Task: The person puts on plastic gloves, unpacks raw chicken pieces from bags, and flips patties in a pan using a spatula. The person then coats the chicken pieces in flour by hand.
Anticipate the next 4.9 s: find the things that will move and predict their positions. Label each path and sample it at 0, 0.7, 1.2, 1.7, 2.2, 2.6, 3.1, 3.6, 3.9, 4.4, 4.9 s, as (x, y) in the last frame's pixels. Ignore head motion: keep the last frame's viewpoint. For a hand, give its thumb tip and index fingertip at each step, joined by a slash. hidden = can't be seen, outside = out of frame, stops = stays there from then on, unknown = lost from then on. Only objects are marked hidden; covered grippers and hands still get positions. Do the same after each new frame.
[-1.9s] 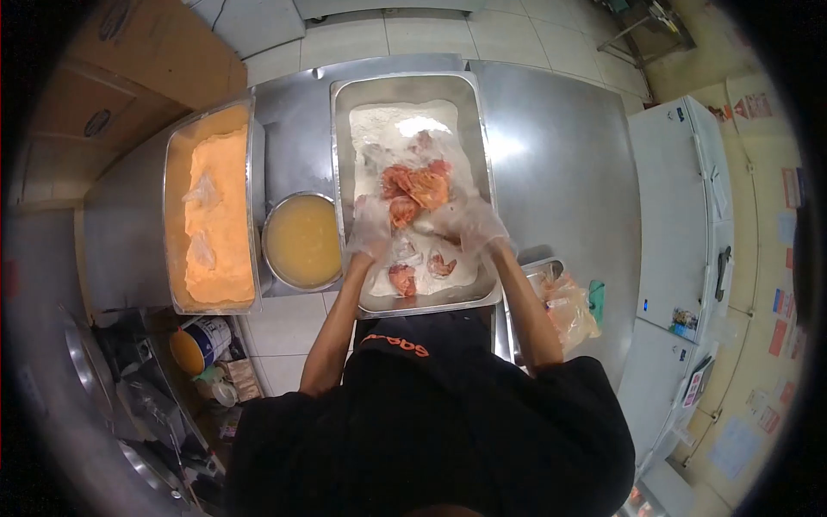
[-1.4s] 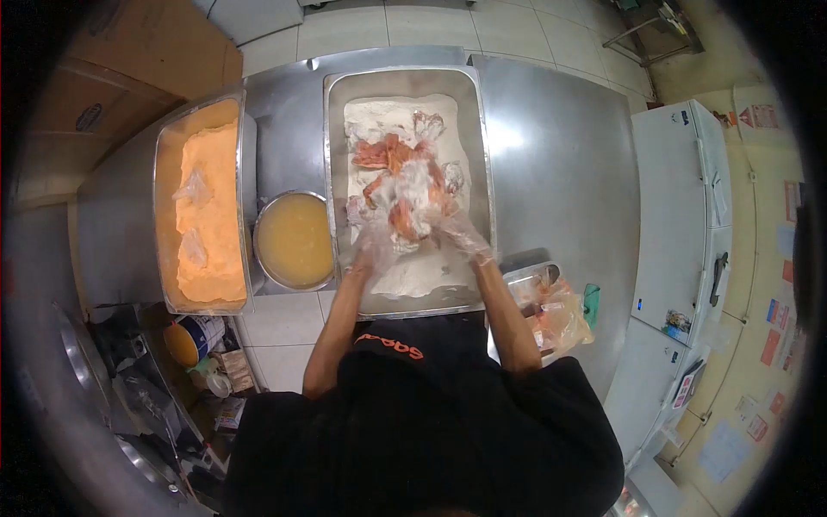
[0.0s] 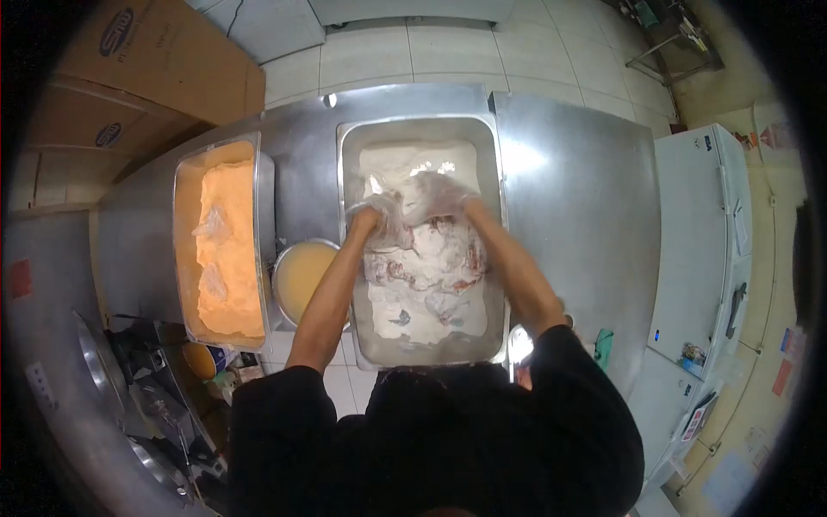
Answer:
pile of raw chicken pieces: (426, 256) (436, 292) (418, 247) (415, 238) (424, 248) (419, 255) (417, 250) (415, 270) (414, 240) (412, 227) (418, 218)
left hand: (392, 221)/(377, 211) (403, 270)/(391, 262) (399, 287)/(402, 284) (411, 283)/(404, 274) (390, 245)/(382, 237) (388, 197)/(381, 187) (396, 244)/(402, 249) (407, 268)/(410, 269) (404, 316)/(403, 314) (400, 316)/(404, 313) (396, 229)/(390, 215)
right hand: (416, 222)/(419, 184) (437, 267)/(446, 252) (436, 268)/(449, 258) (430, 304)/(436, 298) (428, 218)/(441, 195) (405, 210)/(415, 193) (421, 227)/(428, 221) (439, 243)/(433, 242) (441, 312)/(451, 290) (457, 285)/(454, 269) (458, 226)/(464, 221)

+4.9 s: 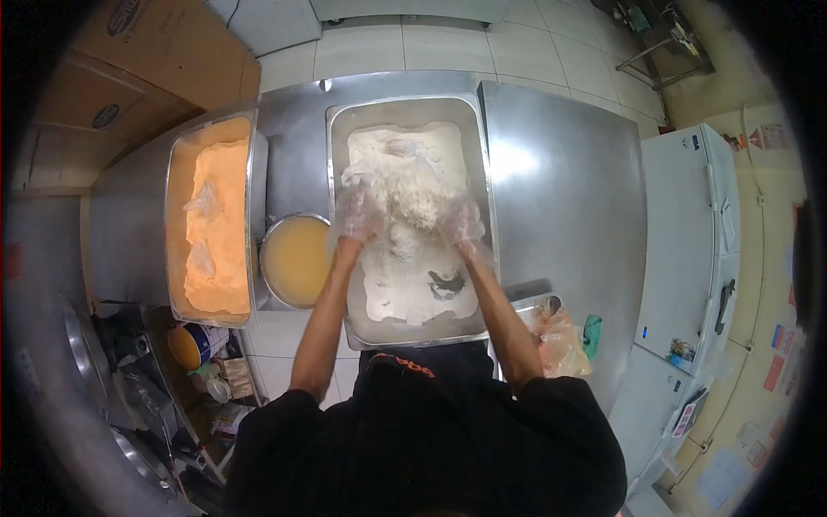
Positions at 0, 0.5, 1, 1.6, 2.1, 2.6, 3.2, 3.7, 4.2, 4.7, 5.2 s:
pile of raw chicken pieces: (407, 194) (406, 231) (412, 249) (409, 250) (406, 233) (401, 243) (403, 201) (406, 225) (410, 252) (408, 244) (396, 199)
left hand: (385, 203)/(380, 190) (370, 208)/(367, 206) (381, 234)/(378, 232) (384, 272)/(384, 269) (379, 255)/(394, 256) (382, 261)/(400, 259) (385, 206)/(375, 189) (384, 196)/(373, 190) (384, 234)/(378, 230) (373, 239)/(379, 239) (379, 237)/(391, 241)
right hand: (446, 204)/(452, 200) (412, 178)/(415, 172) (421, 214)/(435, 199) (416, 246)/(439, 226) (422, 242)/(430, 226) (426, 255)/(420, 236) (440, 217)/(447, 205) (423, 170)/(420, 159) (428, 203)/(434, 194) (425, 232)/(427, 224) (422, 232)/(420, 226)

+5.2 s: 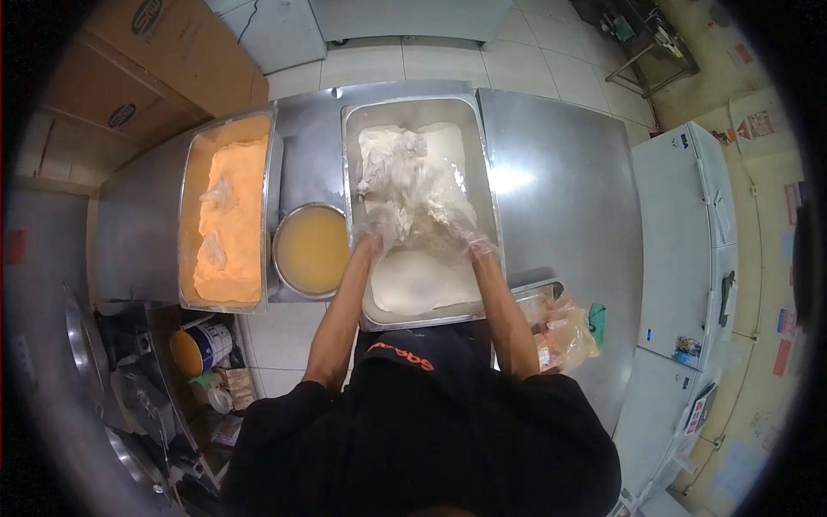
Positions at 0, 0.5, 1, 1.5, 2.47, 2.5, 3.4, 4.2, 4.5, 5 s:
pile of raw chicken pieces: (404, 187) (407, 190) (409, 198) (411, 201) hidden hidden (417, 258) stops
small raw chicken piece: hidden hidden hidden hidden hidden hidden hidden (392, 210) (385, 209) (389, 183)
left hand: (387, 230)/(398, 235) (402, 245)/(411, 251) (401, 269)/(398, 265) (381, 180)/(376, 174) (423, 241)/(426, 220) (425, 241)/(429, 218) (385, 193)/(377, 176) (410, 213)/(397, 201) (399, 214)/(386, 201) (403, 184)/(398, 184)
right hand: (430, 213)/(428, 210) (417, 221)/(412, 219) (428, 240)/(440, 232) (408, 165)/(409, 143) (443, 160)/(425, 145) (450, 162)/(427, 147) (425, 234)/(425, 215) (457, 230)/(460, 219) (465, 214)/(468, 215) (452, 177)/(456, 175)

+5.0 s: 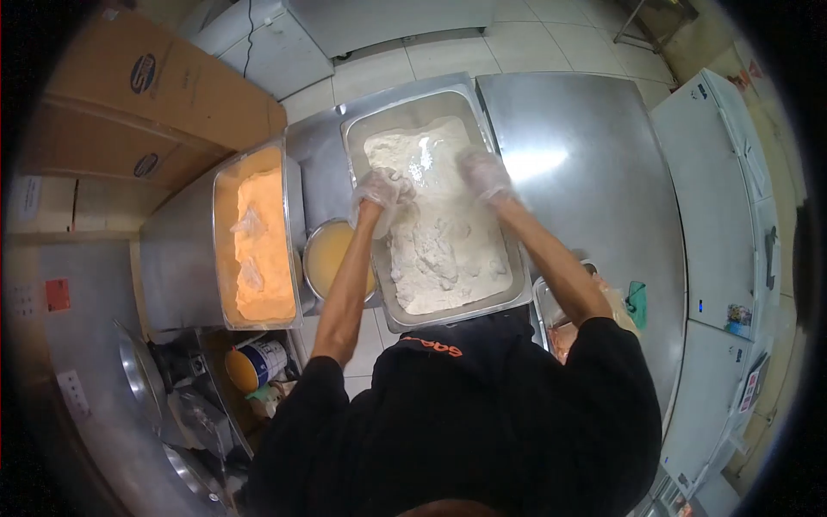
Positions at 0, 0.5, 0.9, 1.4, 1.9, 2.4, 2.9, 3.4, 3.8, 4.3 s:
small raw chicken piece: (402, 189) (410, 183) (338, 233) (334, 260) (328, 268) (359, 183) (415, 163) stops
raw chicken piece: (468, 163) (435, 173) (358, 216) (333, 252) (310, 265) (395, 177) (440, 162) stops
left hand: (410, 188)/(407, 188) (408, 177)/(408, 181) (323, 246)/(327, 249) (332, 279)/(332, 272) (317, 285)/(319, 284) (332, 193)/(340, 199) (421, 233)/(419, 228) (419, 228)/(418, 217) (445, 256)/(446, 244) (418, 219)/(419, 214)
right hand: (456, 173)/(460, 170) (440, 181)/(436, 176) (359, 216)/(358, 210) (326, 257)/(328, 249) (305, 265)/(310, 258) (384, 176)/(393, 177) (445, 221)/(448, 219) (438, 214)/(435, 197) (444, 195)/(451, 184) (439, 226)/(446, 201)

